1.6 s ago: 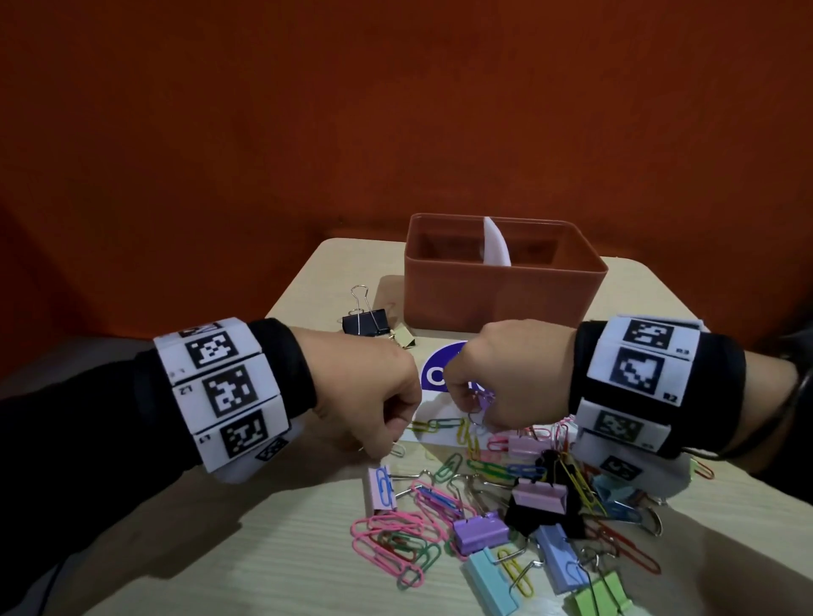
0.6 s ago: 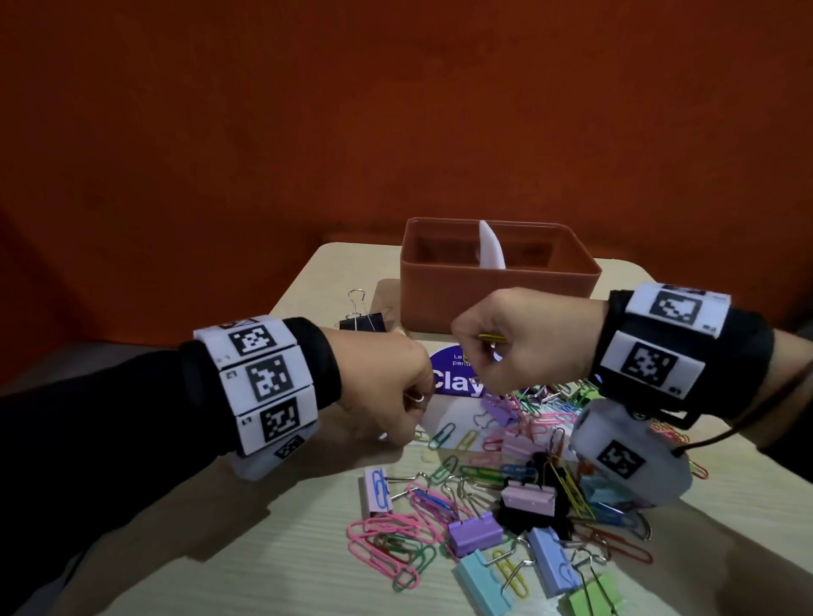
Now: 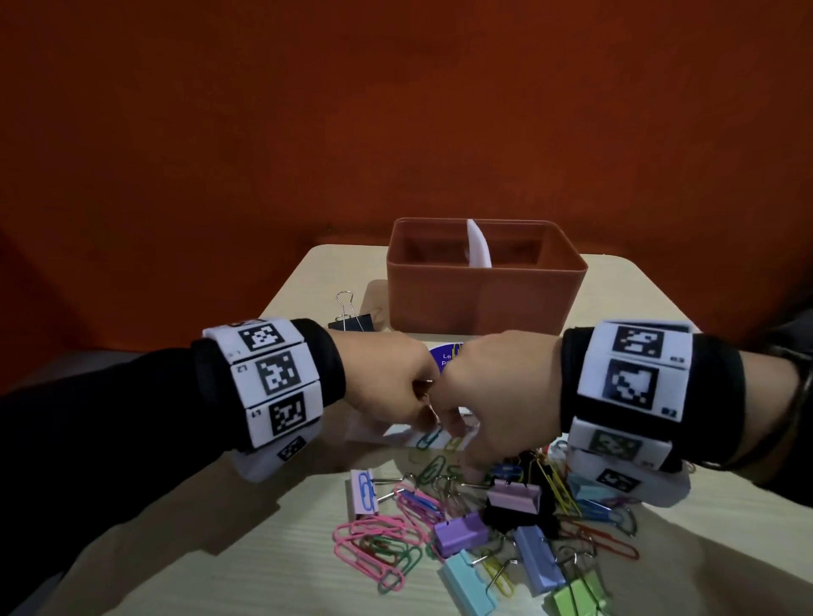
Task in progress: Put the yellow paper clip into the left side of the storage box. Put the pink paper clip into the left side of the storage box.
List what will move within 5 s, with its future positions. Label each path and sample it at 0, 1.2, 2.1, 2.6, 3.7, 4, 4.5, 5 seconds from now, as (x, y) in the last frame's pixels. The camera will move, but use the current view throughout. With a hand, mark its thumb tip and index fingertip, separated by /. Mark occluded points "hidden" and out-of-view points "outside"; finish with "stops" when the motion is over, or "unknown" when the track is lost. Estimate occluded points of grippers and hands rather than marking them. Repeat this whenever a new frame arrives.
left hand: (437, 419)/(417, 412) (438, 240)/(421, 256) (436, 251)/(444, 234) (488, 387)/(498, 379) (467, 416)/(466, 413) (481, 428)/(476, 427) (438, 389)/(460, 392) (452, 462)/(418, 438)
right hand: (451, 466)/(449, 433) (470, 258)/(462, 267) (449, 252)/(442, 215) (519, 357)/(521, 350) (504, 373)/(503, 375) (526, 342)/(485, 363) (511, 370)/(512, 364) (472, 442)/(485, 407)

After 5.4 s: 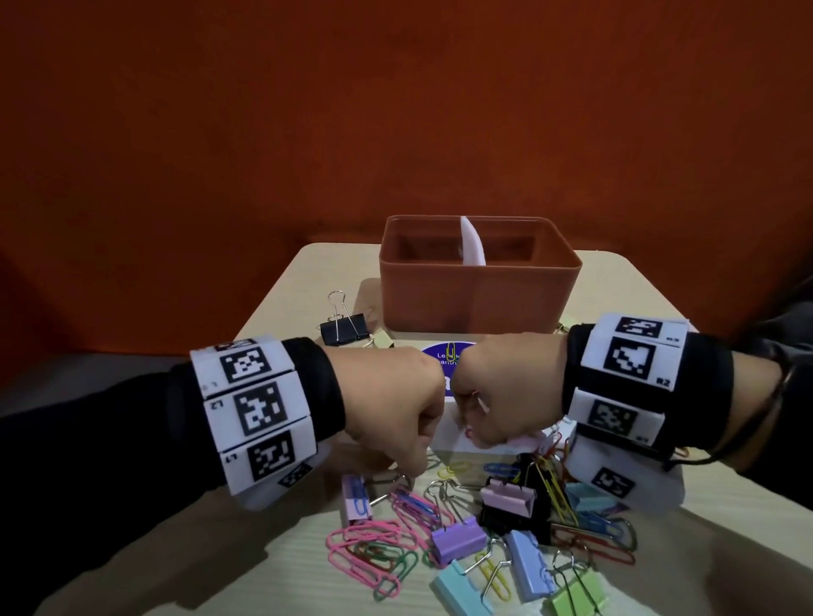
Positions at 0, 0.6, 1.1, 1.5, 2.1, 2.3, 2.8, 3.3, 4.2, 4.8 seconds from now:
pink paper clip: (471, 433) (481, 364) (511, 322) (504, 314) (495, 303) (480, 240) hidden hidden hidden hidden
left hand: (428, 458)/(418, 448) (419, 377)/(431, 368) (470, 391)/(450, 397) (489, 426)/(457, 403) (467, 338)/(448, 341) (445, 231)/(426, 253) (421, 247)/(432, 239) (442, 258)/(455, 248) (452, 368)/(452, 358) (470, 369)/(469, 360)
right hand: (463, 420)/(475, 417) (472, 346)/(469, 348) (498, 358)/(493, 339) (514, 342)/(485, 347) (510, 286)/(496, 294) (506, 222)/(482, 229) (464, 224)/(443, 213) (507, 307)/(494, 310) (506, 359)/(504, 364) (511, 369)/(491, 359)

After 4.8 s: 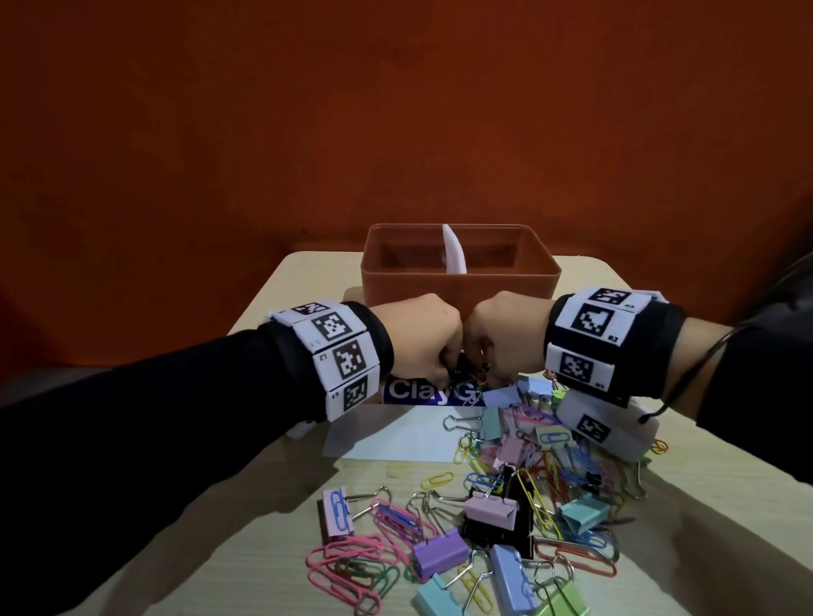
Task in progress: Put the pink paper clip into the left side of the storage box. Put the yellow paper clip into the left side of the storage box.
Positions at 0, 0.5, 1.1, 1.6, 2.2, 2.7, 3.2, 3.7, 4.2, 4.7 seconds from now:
yellow paper clip: hidden hidden (512, 326) (549, 320) (537, 328) hidden hidden hidden hidden hidden
left hand: (453, 377)/(452, 368) (447, 361)/(445, 364) (472, 347)/(450, 358) (463, 376)/(464, 362) (478, 385)/(471, 373) (464, 380)/(446, 376) (457, 217)/(439, 243) (386, 229)/(405, 236) (467, 418)/(470, 383) (460, 391)/(475, 396)
right hand: (494, 376)/(474, 366) (491, 364)/(486, 362) (526, 334)/(496, 319) (532, 309)/(528, 322) (536, 343)/(519, 349) (539, 315)/(516, 339) (494, 268)/(497, 289) (425, 207)/(415, 207) (510, 308)/(495, 310) (497, 363)/(484, 352)

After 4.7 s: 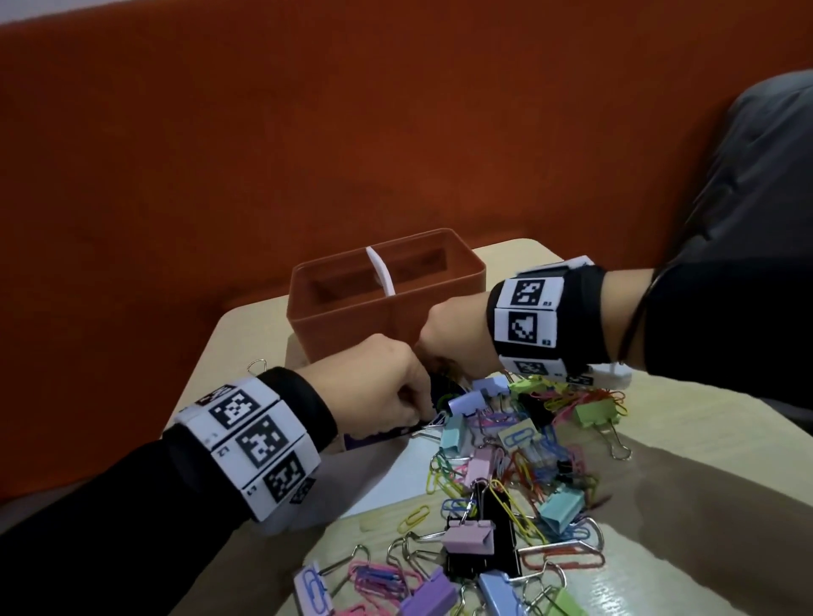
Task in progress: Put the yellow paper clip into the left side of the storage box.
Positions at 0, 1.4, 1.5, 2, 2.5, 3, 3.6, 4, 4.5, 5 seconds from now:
left hand: (420, 413)/(436, 414) (414, 418)/(423, 409) (413, 419)/(422, 412) (401, 363)/(401, 393) (411, 409)/(402, 411) (411, 371)/(388, 390) (336, 280)/(346, 274) (417, 352)/(420, 355) (415, 382)/(435, 383) (418, 395)/(426, 384)
right hand: (452, 372)/(438, 364) (482, 337)/(484, 358) (476, 347)/(485, 364) (486, 368)/(499, 371) (448, 303)/(444, 317) (366, 250)/(365, 260) (461, 307)/(454, 332) (473, 351)/(447, 365) (461, 380)/(447, 378) (472, 379)/(459, 392)

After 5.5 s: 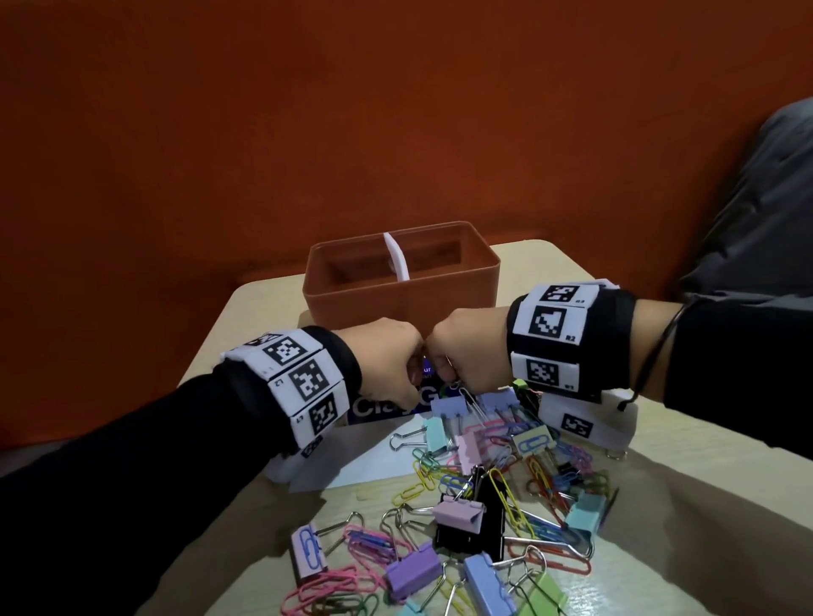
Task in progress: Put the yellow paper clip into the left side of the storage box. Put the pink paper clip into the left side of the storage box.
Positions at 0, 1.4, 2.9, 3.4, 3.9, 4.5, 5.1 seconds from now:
yellow paper clip: hidden hidden hidden hidden (473, 349) (488, 366) hidden
small pink binder clip: (467, 450) (467, 450) (467, 450) (447, 455) hidden hidden (374, 381)
small mint binder clip: (434, 434) (434, 434) (434, 434) (434, 434) (434, 434) (419, 437) (340, 432)
left hand: (415, 399)/(411, 382) (420, 380)/(407, 370) (440, 457)/(444, 427) (437, 448)/(437, 431) (389, 369)/(405, 354) (418, 442)/(453, 406) (338, 382)/(361, 377)
right hand: (465, 375)/(448, 379) (470, 376)/(448, 371) (481, 474)/(486, 459) (480, 484)/(483, 458) (472, 334)/(481, 334) (499, 362)/(461, 365) (466, 364)/(464, 381)

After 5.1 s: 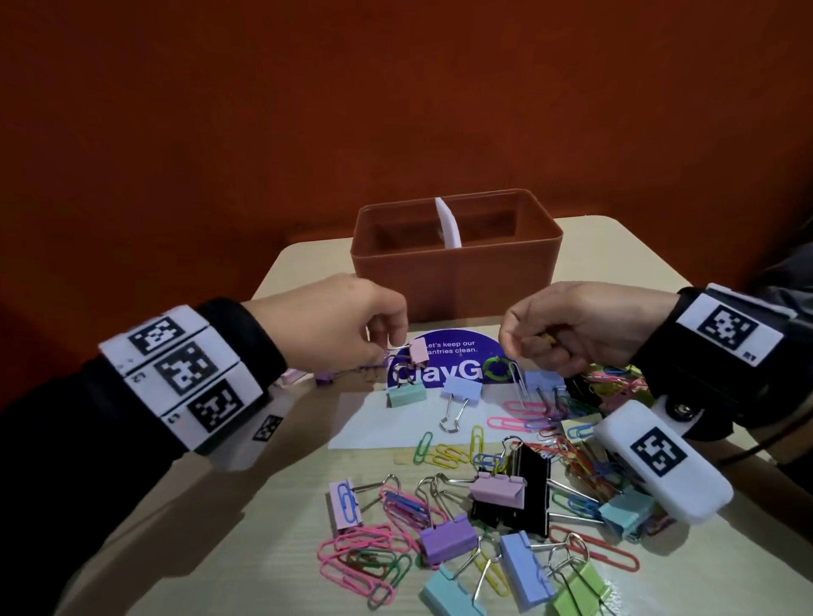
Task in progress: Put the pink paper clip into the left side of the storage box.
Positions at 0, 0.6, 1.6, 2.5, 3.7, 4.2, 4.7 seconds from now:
pink paper clips: (507, 423) (507, 423) (500, 381) (510, 331) hidden hidden hidden
left hand: (382, 346)/(405, 343) (383, 393)/(409, 394) (439, 402)/(449, 402) (470, 450)/(493, 429) (398, 225)/(398, 203) (522, 451)/(478, 427) (518, 458)/(491, 426)
right hand: (517, 340)/(514, 358) (491, 384)/(451, 384) (495, 372)/(503, 389) (501, 328)/(506, 334) (386, 209)/(409, 201) (508, 357)/(494, 336) (514, 567)/(554, 458)

